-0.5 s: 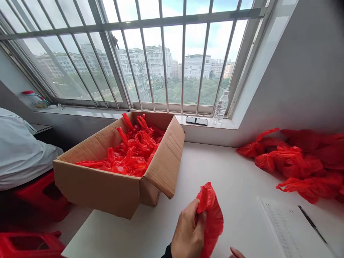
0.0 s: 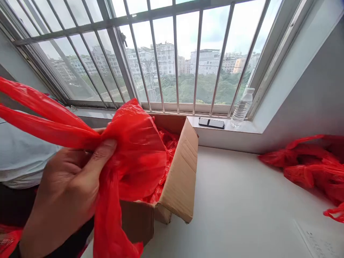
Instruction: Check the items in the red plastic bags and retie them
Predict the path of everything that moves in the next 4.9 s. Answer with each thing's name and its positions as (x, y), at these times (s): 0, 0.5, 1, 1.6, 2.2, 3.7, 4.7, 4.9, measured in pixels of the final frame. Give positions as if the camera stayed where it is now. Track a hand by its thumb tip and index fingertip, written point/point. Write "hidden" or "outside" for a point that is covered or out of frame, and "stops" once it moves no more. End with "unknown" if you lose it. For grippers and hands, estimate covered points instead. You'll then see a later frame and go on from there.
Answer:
red plastic bag with items inside: (132, 154) (254, 241) (237, 221) (239, 226) (235, 230) (240, 222) (229, 230) (222, 232)
left hand: (113, 146)/(114, 149) (249, 214)/(239, 209) (245, 223)/(231, 204) (246, 226)/(250, 222) (245, 229)/(245, 216) (257, 203)/(250, 199) (243, 223)/(232, 210) (233, 217)/(227, 214)

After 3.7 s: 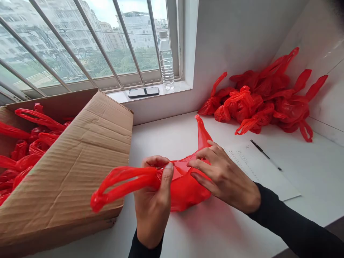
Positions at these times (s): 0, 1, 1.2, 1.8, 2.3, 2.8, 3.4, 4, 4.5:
red plastic bag with items inside: (184, 183) (181, 195) (176, 201) (174, 202) (181, 202) (185, 204) (185, 202) (186, 202) (190, 208)
left hand: (171, 165)/(167, 165) (167, 193)/(162, 184) (160, 192)/(159, 190) (143, 195)/(147, 196) (154, 195)/(155, 195) (164, 194)/(163, 193) (161, 192)/(163, 191) (156, 199)/(164, 191) (154, 186)/(162, 195)
right hand: (197, 171)/(189, 168) (196, 197)/(188, 196) (184, 199)/(185, 193) (204, 205)/(194, 211) (202, 184)/(201, 190) (209, 194)/(208, 195) (203, 181)/(205, 186) (210, 186)/(203, 178) (211, 193)/(202, 190)

